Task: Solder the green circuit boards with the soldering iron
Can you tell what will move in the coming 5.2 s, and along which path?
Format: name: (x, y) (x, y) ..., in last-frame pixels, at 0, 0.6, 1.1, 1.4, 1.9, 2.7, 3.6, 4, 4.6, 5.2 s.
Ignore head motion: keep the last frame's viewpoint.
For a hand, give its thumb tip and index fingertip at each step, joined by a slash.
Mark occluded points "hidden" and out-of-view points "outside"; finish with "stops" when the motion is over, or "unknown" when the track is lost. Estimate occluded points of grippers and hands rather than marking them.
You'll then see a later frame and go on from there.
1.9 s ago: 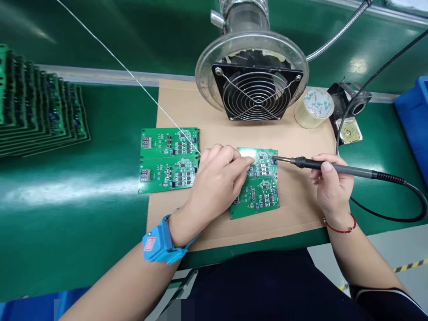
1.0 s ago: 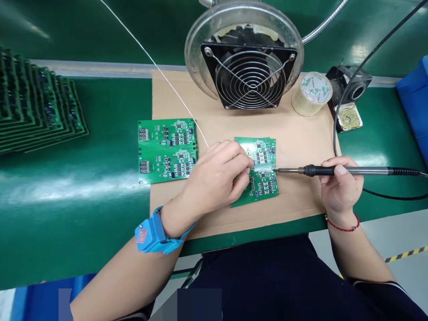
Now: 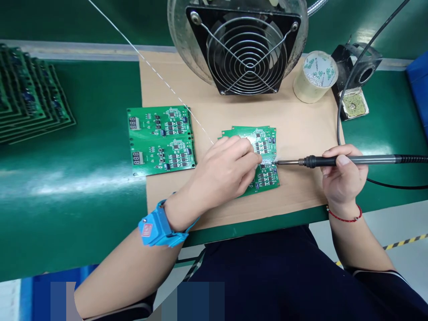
soldering iron: (349, 160) (349, 161) (353, 160) (356, 159) (330, 160) (326, 169) (333, 173) (331, 173) (337, 177) (334, 176)
solder wire: (167, 86) (162, 85) (100, 96) (89, 90) (99, 70) (160, 84) (155, 77) (154, 77) (150, 78) (157, 78)
left hand: (253, 160)/(254, 167) (257, 159)/(258, 163) (234, 149)/(233, 131) (240, 151)/(230, 140) (219, 141)/(230, 141) (245, 140)/(250, 145) (240, 139)/(245, 143) (247, 142)/(250, 146) (244, 146)/(256, 142) (247, 146)/(260, 141)
right hand: (338, 153)/(324, 157) (337, 154)/(323, 158) (347, 153)/(332, 155) (351, 151)/(335, 152) (310, 155)/(310, 145) (302, 163)/(302, 155) (311, 164)/(309, 158) (304, 165)/(304, 159) (310, 168)/(308, 161) (307, 168)/(304, 163)

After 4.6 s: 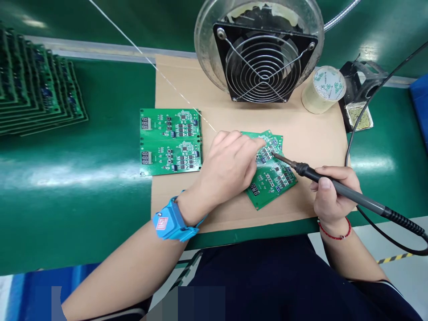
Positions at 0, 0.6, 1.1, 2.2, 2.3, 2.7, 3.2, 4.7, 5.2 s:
soldering iron: (343, 189) (340, 188) (342, 189) (322, 180) (316, 184) (321, 181) (345, 188) (349, 204) (350, 205)
solder wire: (171, 85) (177, 85) (175, 87) (112, 59) (117, 58) (97, 56) (115, 58) (171, 101) (173, 99)
left hand: (252, 152)/(263, 149) (255, 152)/(267, 148) (263, 152)/(272, 144) (265, 172)/(277, 174) (268, 174)/(278, 175) (264, 163)/(268, 170) (254, 167)/(265, 170) (240, 153)/(251, 161) (251, 158)/(256, 166)
right hand: (316, 179)/(314, 171) (313, 178)/(311, 172) (316, 179)/(313, 172) (303, 177)/(305, 159) (295, 180)/(295, 160) (299, 172)/(303, 155) (324, 182)/(334, 164) (327, 198)/(325, 186) (322, 198)/(320, 187)

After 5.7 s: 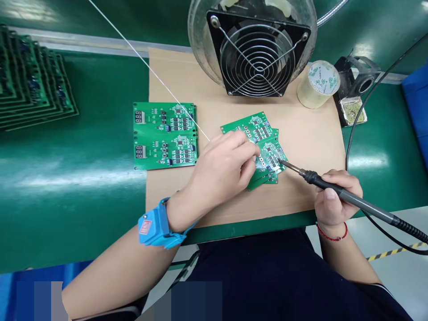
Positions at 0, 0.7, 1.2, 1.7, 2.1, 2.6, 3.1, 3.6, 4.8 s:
soldering iron: (349, 197) (348, 197) (349, 197) (349, 189) (353, 189) (350, 187) (352, 187) (348, 183) (340, 155)
solder wire: (167, 89) (174, 88) (167, 92) (93, 102) (100, 57) outside (112, 47) (121, 49) (176, 78)
green circuit board: (255, 150) (255, 150) (255, 150) (255, 150) (254, 145) (160, 132) stops
green circuit board: hidden hidden hidden hidden hidden (254, 155) (254, 155) (255, 165) (255, 165)
left hand: (251, 153)/(254, 159) (255, 156)/(256, 163) (256, 152)/(257, 157) (229, 136)/(223, 130) (219, 122)/(219, 122) (120, 90)/(132, 101) (239, 133)/(234, 125) (250, 155)/(255, 139) (249, 143)/(256, 145)
right hand: (325, 190)/(321, 180) (323, 190)/(319, 182) (324, 190)/(321, 181) (329, 185)/(329, 174) (334, 183)/(333, 174) (334, 182)/(335, 174) (335, 181)/(336, 173) (326, 175)/(327, 166) (315, 151)/(310, 147)

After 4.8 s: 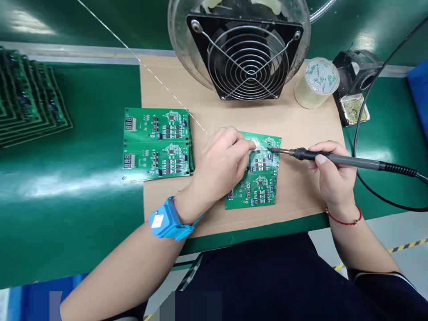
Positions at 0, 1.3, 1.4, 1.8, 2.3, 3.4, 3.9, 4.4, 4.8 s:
soldering iron: (341, 160) (344, 162) (344, 161) (344, 162) (351, 162) (318, 170) (348, 170) (341, 173) (340, 174)
solder wire: (164, 86) (165, 88) (168, 87) (160, 79) (108, 96) (61, 49) (98, 68) (113, 94) (130, 97)
green circuit board: (253, 171) (253, 171) (253, 171) (253, 171) (250, 174) (245, 163) stops
left hand: (246, 149)/(253, 150) (253, 151)/(260, 154) (254, 151)/(260, 155) (257, 151)/(265, 150) (263, 203)/(263, 200) (255, 160)/(260, 166) (240, 165)/(250, 167) (219, 152)/(231, 155) (233, 157)/(243, 159)
right hand: (315, 155)/(309, 151) (316, 158)/(310, 154) (316, 158)/(309, 154) (318, 157)/(312, 153) (327, 154)/(320, 149) (292, 167)/(292, 147) (329, 163)/(326, 151) (315, 170)/(310, 164) (314, 171)/(310, 164)

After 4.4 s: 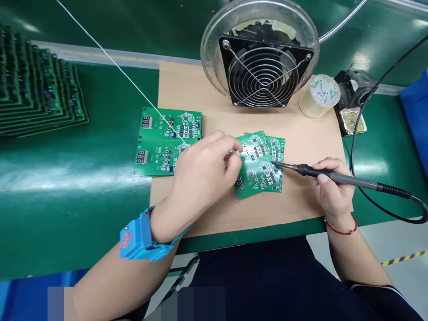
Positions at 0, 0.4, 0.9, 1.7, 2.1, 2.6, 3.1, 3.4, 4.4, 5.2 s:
soldering iron: (341, 177) (340, 178) (343, 178) (347, 175) (352, 175) (344, 184) (338, 184) (337, 183) (343, 186) (341, 185)
solder wire: (144, 95) (156, 99) (160, 100) (116, 119) (117, 106) (127, 87) (176, 83) (174, 86) (176, 86) (169, 87)
green circuit board: (251, 165) (251, 165) (251, 165) (251, 165) (260, 167) (267, 172) stops
left hand: (229, 153)/(239, 156) (241, 158)/(249, 161) (244, 161)/(251, 166) (234, 149)/(232, 137) (244, 156)/(239, 146) (241, 156)/(247, 150) (247, 150)/(253, 153) (248, 150)/(254, 153) (255, 154)/(259, 159) (253, 154)/(261, 158)
right hand: (317, 174)/(313, 169) (316, 175)/(313, 169) (321, 175)/(315, 170) (329, 172)/(325, 167) (336, 170)/(333, 165) (318, 177)/(318, 170) (312, 177)/(312, 168) (309, 176)/(310, 167) (315, 179)/(314, 171) (313, 177)/(310, 171)

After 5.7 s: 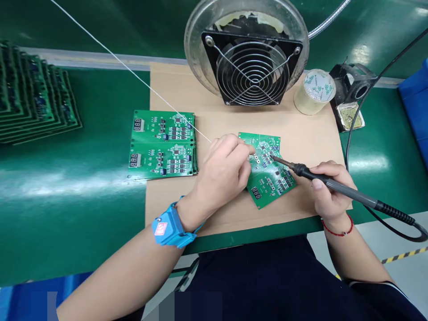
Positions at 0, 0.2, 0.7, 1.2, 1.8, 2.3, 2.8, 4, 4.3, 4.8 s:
soldering iron: (338, 185) (344, 188) (341, 186) (342, 187) (346, 187) (344, 189) (340, 188) (314, 187) (342, 171) (349, 196)
solder wire: (154, 90) (156, 86) (174, 89) (138, 90) (132, 101) (156, 80) (164, 99) (161, 74) (118, 71) (144, 82)
green circuit board: (263, 171) (263, 171) (263, 171) (263, 172) (259, 168) (249, 159) stops
left hand: (242, 154)/(254, 157) (250, 156)/(256, 160) (263, 159)/(266, 164) (259, 161)/(263, 162) (272, 189)/(274, 186) (246, 159)/(256, 163) (256, 161)/(262, 164) (275, 181)/(278, 184) (259, 168)/(261, 175) (242, 159)/(249, 162)
right hand: (311, 180)/(309, 172) (314, 180)/(311, 174) (310, 179)/(308, 174) (312, 180)/(310, 174) (319, 178)/(316, 172) (315, 184)/(312, 179) (309, 181)/(307, 176) (289, 179)/(285, 166) (318, 164)/(323, 147) (326, 191)/(326, 185)

